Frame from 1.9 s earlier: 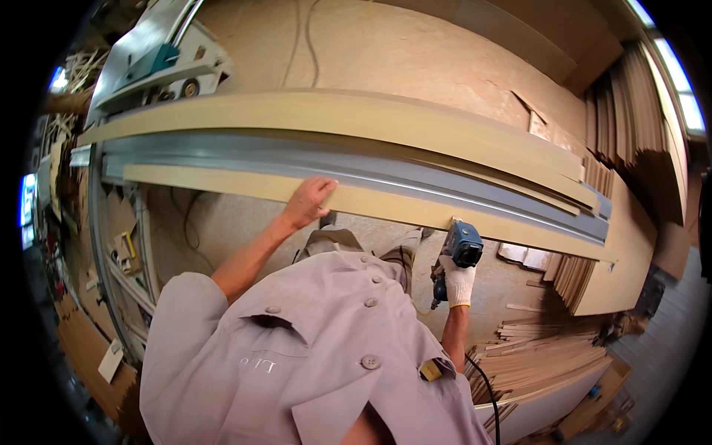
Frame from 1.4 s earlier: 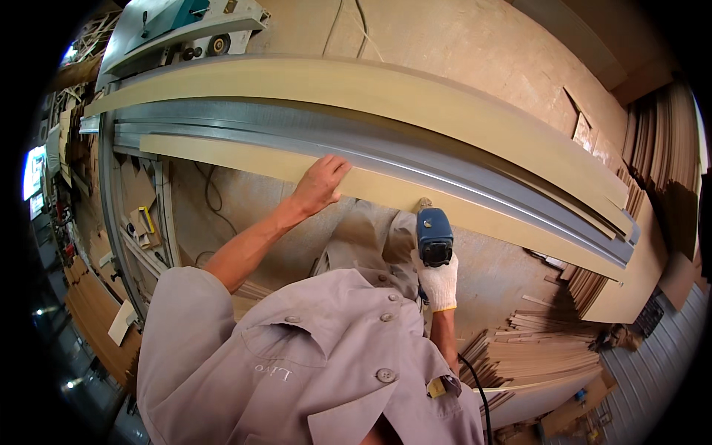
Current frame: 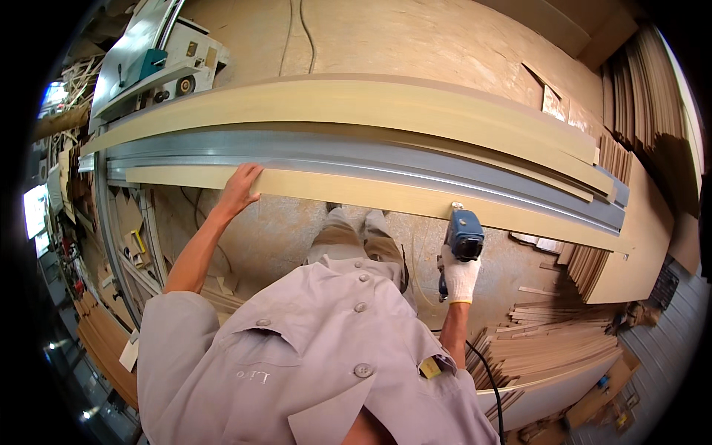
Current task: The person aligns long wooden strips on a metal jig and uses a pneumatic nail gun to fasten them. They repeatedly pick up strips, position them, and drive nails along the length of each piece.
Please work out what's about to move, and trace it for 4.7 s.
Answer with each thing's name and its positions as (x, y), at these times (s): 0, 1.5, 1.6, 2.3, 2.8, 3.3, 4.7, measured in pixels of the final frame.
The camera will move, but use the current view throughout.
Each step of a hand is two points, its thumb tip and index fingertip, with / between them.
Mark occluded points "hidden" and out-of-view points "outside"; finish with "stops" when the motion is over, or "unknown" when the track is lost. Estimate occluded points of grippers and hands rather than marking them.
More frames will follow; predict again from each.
blue pneumatic nail gun: (464, 237) (415, 237) (422, 239) (458, 244) (362, 228) (305, 222) (230, 207)
long pale wooden strip: (373, 194) (354, 186) (362, 186) (360, 188) (311, 183) (254, 179) (216, 180)
left hand: (256, 193)/(261, 168) (262, 190)/(267, 165) (261, 190)/(266, 165) (259, 191)/(265, 166) (272, 193)/(276, 168) (185, 185)/(186, 163) (178, 188)/(180, 167)
right hand: (447, 249)/(450, 248) (400, 250)/(404, 252) (407, 252)/(411, 254) (438, 255)/(444, 253) (348, 242)/(353, 238) (292, 238)/(295, 235) (219, 221)/(228, 217)

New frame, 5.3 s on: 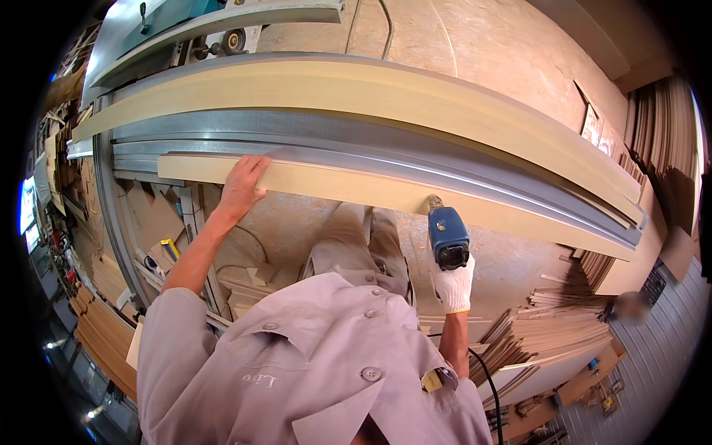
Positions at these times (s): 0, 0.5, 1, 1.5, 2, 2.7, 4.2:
blue pneumatic nail gun: (447, 237) (487, 240) (498, 243) (382, 226) (433, 237) (488, 246) (264, 206)
long pale wooden strip: (389, 194) (419, 194) (425, 190) (401, 187) (415, 187) (437, 189) (287, 175)
left hand: (260, 188)/(269, 160) (254, 186)/(262, 156) (256, 182)/(263, 154) (272, 180)/(277, 153) (265, 180)/(272, 153) (258, 179)/(266, 150) (196, 182)/(198, 155)
right hand: (431, 253)/(440, 248) (470, 252)/(474, 253) (481, 254)/(481, 253) (371, 245)/(378, 238) (416, 251)/(422, 247) (475, 258)/(477, 258) (246, 221)/(261, 219)

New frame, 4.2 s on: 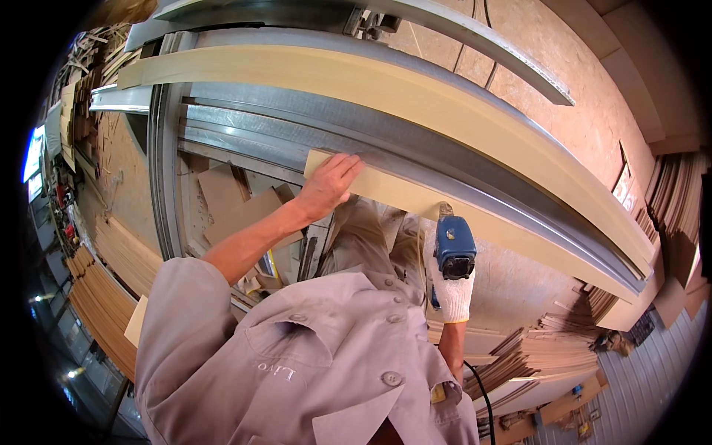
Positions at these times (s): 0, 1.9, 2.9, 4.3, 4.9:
blue pneumatic nail gun: (454, 247) (533, 266) (450, 246) (514, 266) (489, 244)
long pale wooden strip: (489, 227) (511, 231) (505, 234) (517, 227) (519, 244)
left hand: (345, 193)/(361, 164) (336, 179)/(352, 152) (345, 181)/(363, 154) (330, 175)/(347, 148) (348, 179)/(366, 151)
right hand: (432, 258)/(443, 257) (514, 276)/(517, 272) (436, 260)/(442, 257) (497, 277)/(498, 276) (468, 257)/(471, 256)

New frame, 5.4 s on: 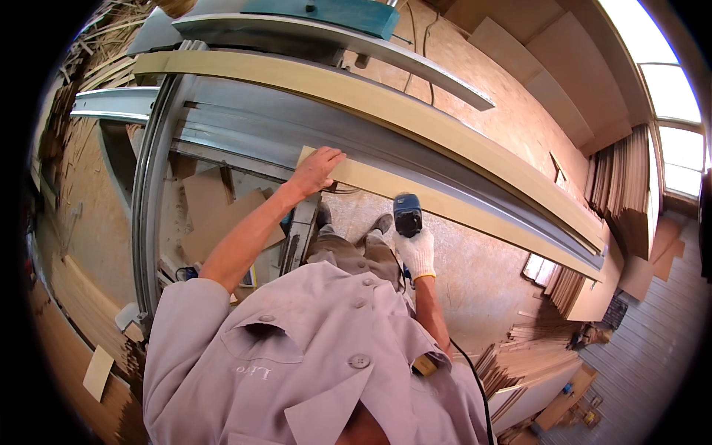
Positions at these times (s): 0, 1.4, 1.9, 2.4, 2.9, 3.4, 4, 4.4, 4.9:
blue pneumatic nail gun: (407, 216) (339, 171) (337, 171) (340, 189) (348, 171) (373, 184) (380, 197) (341, 194) (390, 210)
long pale wooden strip: (467, 216) (408, 188) (412, 190) (414, 191) (427, 196) (435, 199) (449, 206) (467, 218) (467, 218)
left hand: (327, 180)/(342, 156) (312, 178)/(319, 149) (312, 179)/(320, 150) (314, 179)/(321, 149) (311, 179)/(322, 151) (307, 177)/(315, 146) (303, 175)/(315, 142) (281, 163)/(286, 143) (267, 208)/(269, 195)
right hand: (397, 232)/(401, 229) (325, 189)/(326, 185) (321, 189)/(322, 186) (326, 211)/(331, 202) (334, 186)/(336, 181) (357, 200)/(358, 199) (363, 214)/(365, 211) (329, 211)/(334, 212) (376, 226)/(378, 222)

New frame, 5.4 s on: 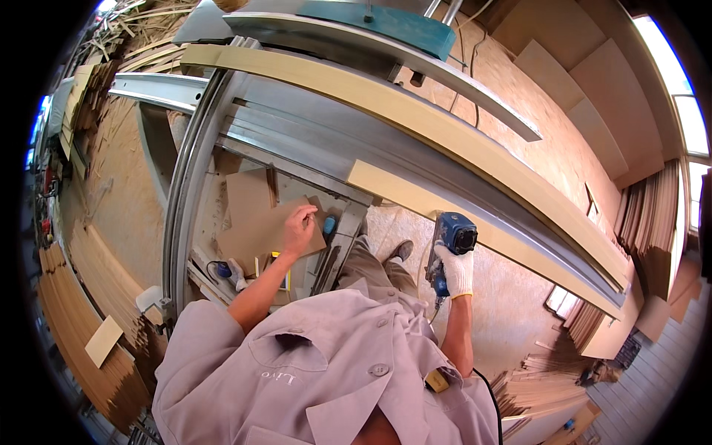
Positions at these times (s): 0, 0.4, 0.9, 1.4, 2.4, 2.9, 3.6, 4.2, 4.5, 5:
blue pneumatic nail gun: (454, 236) (457, 225) (449, 240) (493, 273) (516, 330) (524, 334) (534, 343) stops
long wooden strip with yellow and brown faces: (456, 139) (456, 139) (456, 139) (456, 139) (557, 213) (584, 244) (587, 286) stops
left hand: (309, 216)/(314, 208) (316, 226)/(320, 220) (321, 222)/(324, 216) (400, 212)/(421, 186) (502, 193)/(519, 176) (533, 219)/(548, 202) (559, 273)/(571, 260) (553, 276)/(566, 263) stops
right hand: (439, 246)/(440, 244) (439, 236)/(441, 238) (435, 251)/(437, 247) (478, 282)/(479, 283) (507, 327)/(506, 328) (518, 330)/(515, 331) (530, 340)/(527, 343) (532, 340)/(530, 341) (527, 341)/(525, 343) (526, 339)/(524, 341)

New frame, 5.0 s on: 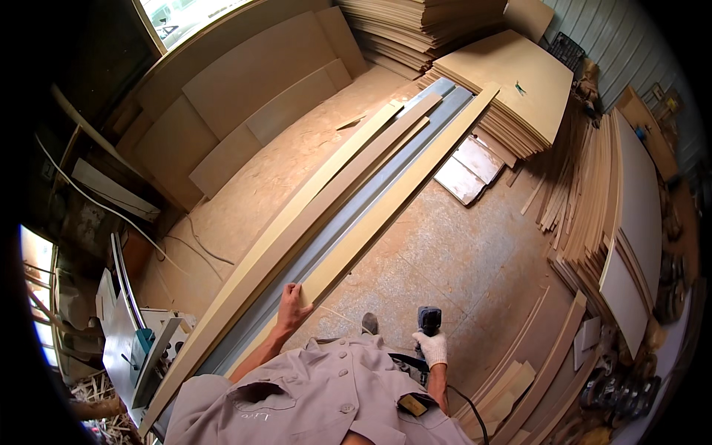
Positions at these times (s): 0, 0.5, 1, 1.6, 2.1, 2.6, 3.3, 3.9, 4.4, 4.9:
blue pneumatic nail gun: (428, 323) (425, 321) (428, 326) (428, 326) (429, 324) (419, 274) (396, 232) (426, 281) (440, 324) (415, 329)
long wooden strip with yellow and brown faces: (380, 212) (366, 212) (367, 205) (382, 211) (374, 224) (351, 242) (310, 267) (302, 270) stops
long wooden strip with yellow and brown faces: (314, 210) (314, 210) (314, 210) (314, 210) (314, 210) (314, 210) (314, 210) (314, 210) (282, 246) (262, 244)
left hand: (312, 305)/(301, 285) (312, 299)/(300, 289) (310, 290)/(292, 277) (317, 293)/(302, 280) (310, 305)/(295, 283) (278, 346)/(266, 327) (272, 352)/(267, 333) (280, 332)/(263, 317) (246, 306)/(236, 293) (226, 299)/(220, 296)
right hand: (415, 335)/(420, 335) (412, 335)/(416, 336) (414, 338)/(419, 339) (414, 338)/(418, 339) (415, 336)/(419, 336) (408, 285)/(413, 287) (390, 247)/(394, 245) (418, 292)/(422, 292) (429, 332)/(433, 335) (403, 340)/(408, 341)

